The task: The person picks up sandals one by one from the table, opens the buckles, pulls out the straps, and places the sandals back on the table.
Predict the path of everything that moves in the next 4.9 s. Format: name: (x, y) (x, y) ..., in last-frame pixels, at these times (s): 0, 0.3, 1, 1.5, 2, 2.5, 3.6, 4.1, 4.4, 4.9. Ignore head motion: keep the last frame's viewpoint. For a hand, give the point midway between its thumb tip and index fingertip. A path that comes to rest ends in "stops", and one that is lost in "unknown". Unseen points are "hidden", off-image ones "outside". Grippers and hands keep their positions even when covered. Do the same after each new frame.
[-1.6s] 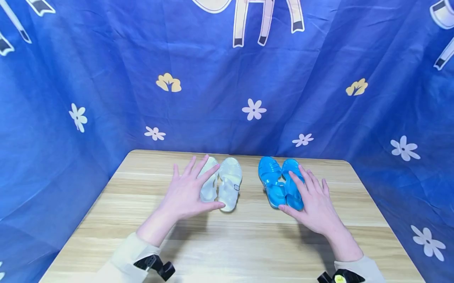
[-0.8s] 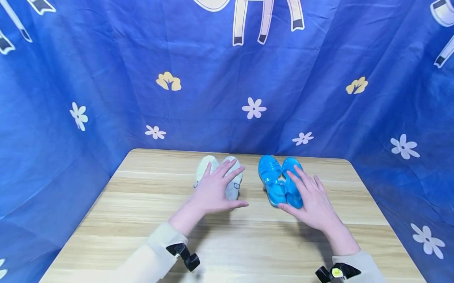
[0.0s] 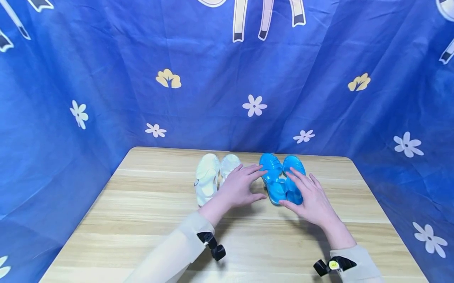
blue jelly sandal: (273, 178) (273, 178) (273, 178) (273, 178) (272, 179) (269, 185) (262, 206) (257, 212) (255, 214) (254, 216)
left hand: (255, 184) (258, 178) (259, 174) (257, 178) (255, 181) (251, 190) (241, 211) (235, 217) (234, 220) (232, 221)
right hand: (272, 188) (272, 189) (269, 190) (271, 191) (271, 193) (269, 201) (259, 229) (253, 239) (251, 242) (250, 244)

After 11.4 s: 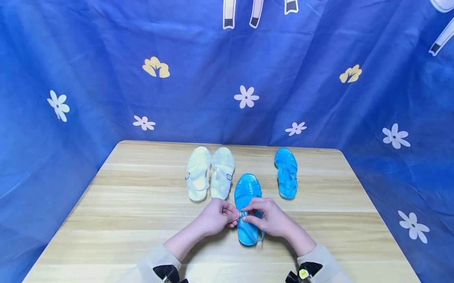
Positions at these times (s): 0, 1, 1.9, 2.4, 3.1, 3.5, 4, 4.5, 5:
right hand: (230, 218) (233, 215) (236, 210) (230, 216) (231, 217) (233, 217) (235, 216) (237, 211) (231, 215)

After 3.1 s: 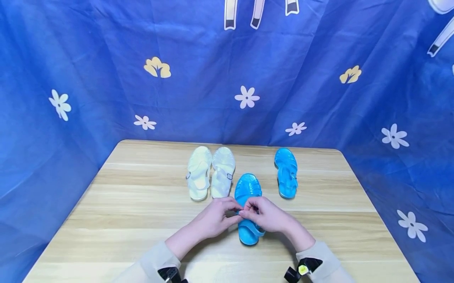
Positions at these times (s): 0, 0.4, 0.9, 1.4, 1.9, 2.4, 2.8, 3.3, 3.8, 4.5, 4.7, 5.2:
right hand: (231, 216) (234, 216) (236, 215) (237, 210) (232, 214) (237, 210) (246, 208) (249, 206) (247, 199) (249, 200) (249, 207) (248, 223)

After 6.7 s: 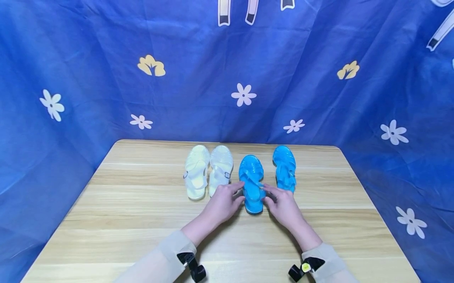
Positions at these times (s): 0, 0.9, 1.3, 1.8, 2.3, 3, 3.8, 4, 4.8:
blue jelly sandal: (253, 184) (253, 175) stops
blue jelly sandal: (285, 171) (285, 171) (285, 171) (285, 171) (285, 171) (284, 171) (283, 179) (282, 183) (280, 197)
left hand: (233, 191) (234, 178) (232, 176) (239, 183) (258, 185) (277, 185) (274, 193) (274, 197) (273, 219)
right hand: (252, 193) (251, 183) (252, 179) (255, 184) (278, 183) (281, 180) (280, 190) (279, 193) (278, 211)

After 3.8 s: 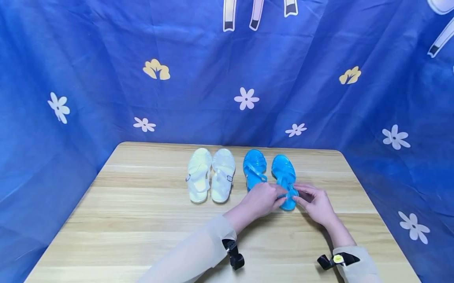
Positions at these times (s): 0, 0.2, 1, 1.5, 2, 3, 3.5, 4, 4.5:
blue jelly sandal: (285, 182) (284, 186) (283, 200) (284, 210) stops
left hand: (277, 196) (276, 201) (276, 222) (280, 235) (282, 228) (282, 223) stops
right hand: (282, 193) (281, 197) (281, 214) (283, 224) (287, 228) (288, 224) (286, 221) stops

